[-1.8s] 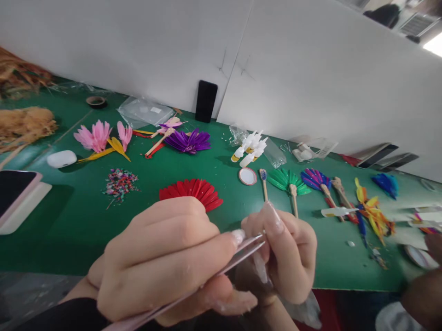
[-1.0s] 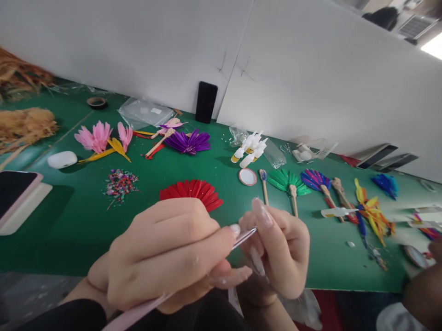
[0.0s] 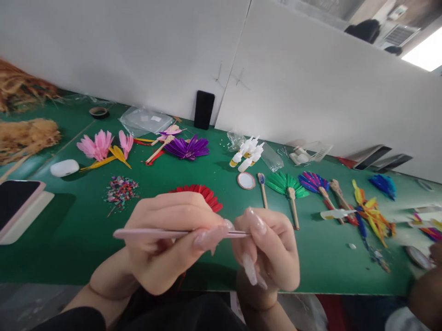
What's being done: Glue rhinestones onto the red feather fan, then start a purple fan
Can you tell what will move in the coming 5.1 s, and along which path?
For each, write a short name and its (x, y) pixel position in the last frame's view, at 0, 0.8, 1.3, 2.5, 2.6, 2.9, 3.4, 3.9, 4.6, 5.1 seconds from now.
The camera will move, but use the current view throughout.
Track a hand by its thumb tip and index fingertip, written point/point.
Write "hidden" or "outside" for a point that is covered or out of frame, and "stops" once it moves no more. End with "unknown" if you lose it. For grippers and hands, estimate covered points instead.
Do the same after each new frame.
pink tweezers: (181, 234) (186, 274) (185, 282) (187, 287) (187, 287) (187, 288) (183, 286) (167, 258) (198, 290) (174, 276)
left hand: (221, 233)/(225, 245) (225, 266)/(228, 239) (223, 264)/(239, 243) (221, 277)/(232, 245) (223, 277)/(232, 245) (221, 263)/(232, 245) (224, 259)/(231, 249) (206, 257)/(220, 259) (237, 266)/(232, 252) (214, 263)/(226, 248)
right hand: (254, 220)/(244, 263) (263, 213)/(249, 262) (261, 211)/(235, 251) (266, 215)/(247, 260) (267, 217)/(250, 257) (264, 216)/(248, 256) (261, 216)/(244, 253) (260, 217)/(260, 266) unknown

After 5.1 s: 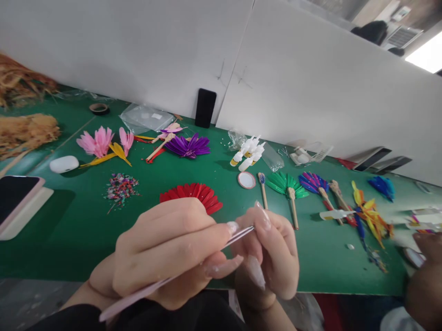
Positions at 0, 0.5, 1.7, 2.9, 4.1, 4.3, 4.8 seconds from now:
pink tweezers: (178, 274) (169, 275) (190, 235) (179, 267) hidden hidden hidden
left hand: (219, 262)/(231, 246) (217, 268)/(226, 250) (230, 244)/(233, 250) (233, 264)/(243, 255) unknown

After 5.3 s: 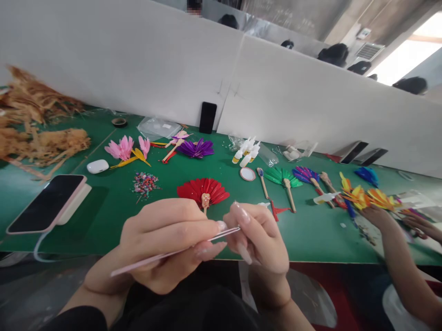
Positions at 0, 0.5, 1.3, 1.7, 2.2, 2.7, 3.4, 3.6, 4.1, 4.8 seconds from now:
pink tweezers: (177, 252) (212, 230) (231, 195) (220, 194) (198, 208) (165, 217) (124, 228) (121, 229) (115, 231) (117, 234)
left hand: (214, 237)/(220, 240) (233, 226)/(241, 240) (235, 189)/(243, 204) (229, 190)/(234, 202) (211, 205)/(222, 202) (178, 210)/(183, 202) (142, 216)/(143, 208) (138, 217)/(139, 209) (132, 219)/(133, 212) (133, 222)/(137, 217)
right hand: (236, 209)/(240, 247) (255, 216)/(251, 241) (255, 200)/(252, 220) (250, 192)/(246, 213) (236, 199)/(235, 205) (211, 191)/(206, 197) (171, 209)/(165, 212) (166, 209)/(162, 213) (161, 205)/(157, 211) (164, 212)/(158, 219)

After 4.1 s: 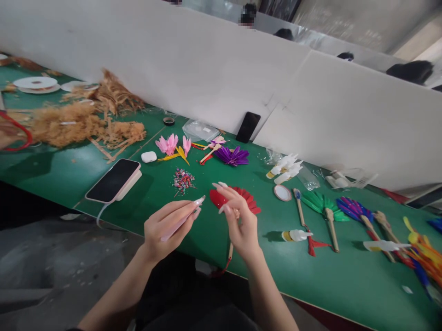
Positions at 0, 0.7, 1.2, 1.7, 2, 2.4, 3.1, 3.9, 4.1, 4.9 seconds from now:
pink tweezers: (181, 222) (186, 225) (206, 234) (215, 235) (220, 235) (234, 232) (226, 231) (210, 215) (215, 212) (244, 227)
left hand: (191, 213)/(199, 208) (195, 217)/(205, 214) (210, 226)/(226, 222) (218, 230)/(236, 229) (224, 230)/(241, 228) (234, 230)/(255, 230) (231, 228)/(249, 227) (228, 210)/(233, 198) (234, 207)/(236, 206) unknown
right hand: (219, 208)/(215, 212) (221, 215)/(214, 220) (243, 209)/(235, 216) (250, 223)/(244, 224) (256, 226)/(251, 221) (260, 224)/(252, 218) (257, 221)/(245, 219) (246, 223)/(233, 209) (244, 228)/(227, 212) (274, 239)/(265, 232)

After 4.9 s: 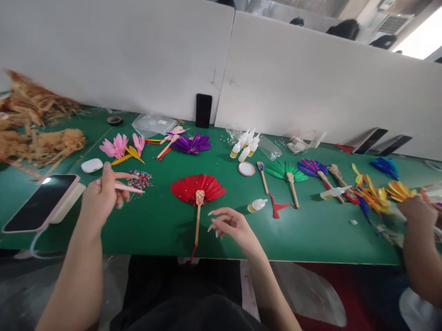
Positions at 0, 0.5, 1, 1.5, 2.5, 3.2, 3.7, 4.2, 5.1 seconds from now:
pink tweezers: (167, 219) (191, 223) (197, 236) (185, 232) (187, 225) (191, 224) (178, 225) (179, 225) (96, 200)
right hand: (214, 220)/(210, 215) (223, 216)/(215, 205) (222, 222)/(214, 207) (221, 222)/(209, 210) (219, 230)/(216, 210) (215, 238)/(216, 214) (202, 248)/(204, 215) (204, 227)/(205, 232) (237, 225)/(241, 240)

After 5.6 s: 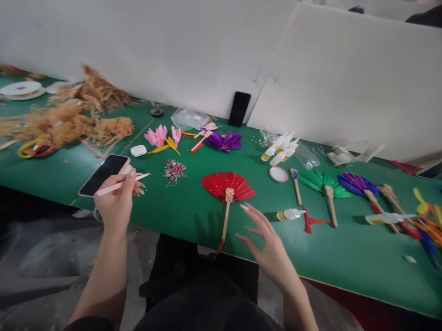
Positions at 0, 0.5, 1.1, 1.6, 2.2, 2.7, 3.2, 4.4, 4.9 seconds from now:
pink tweezers: (122, 185) (86, 206) (81, 207) (102, 202) (127, 193) (130, 185) (132, 179) (142, 168) hidden
left hand: (136, 176)/(136, 180) (109, 194)/(108, 194) (106, 187)/(109, 192) (118, 197)/(119, 188) (128, 193)/(125, 184) (131, 187)/(127, 179) (133, 181)/(130, 173) (146, 167)/(128, 161) unknown
right hand: (245, 233)/(244, 213) (225, 226)/(224, 208) (239, 222)/(240, 213) (243, 222)/(245, 211) (250, 220)/(251, 209) (253, 220)/(254, 208) (255, 219)/(256, 208) (264, 219)/(263, 209) (266, 222)/(265, 211)

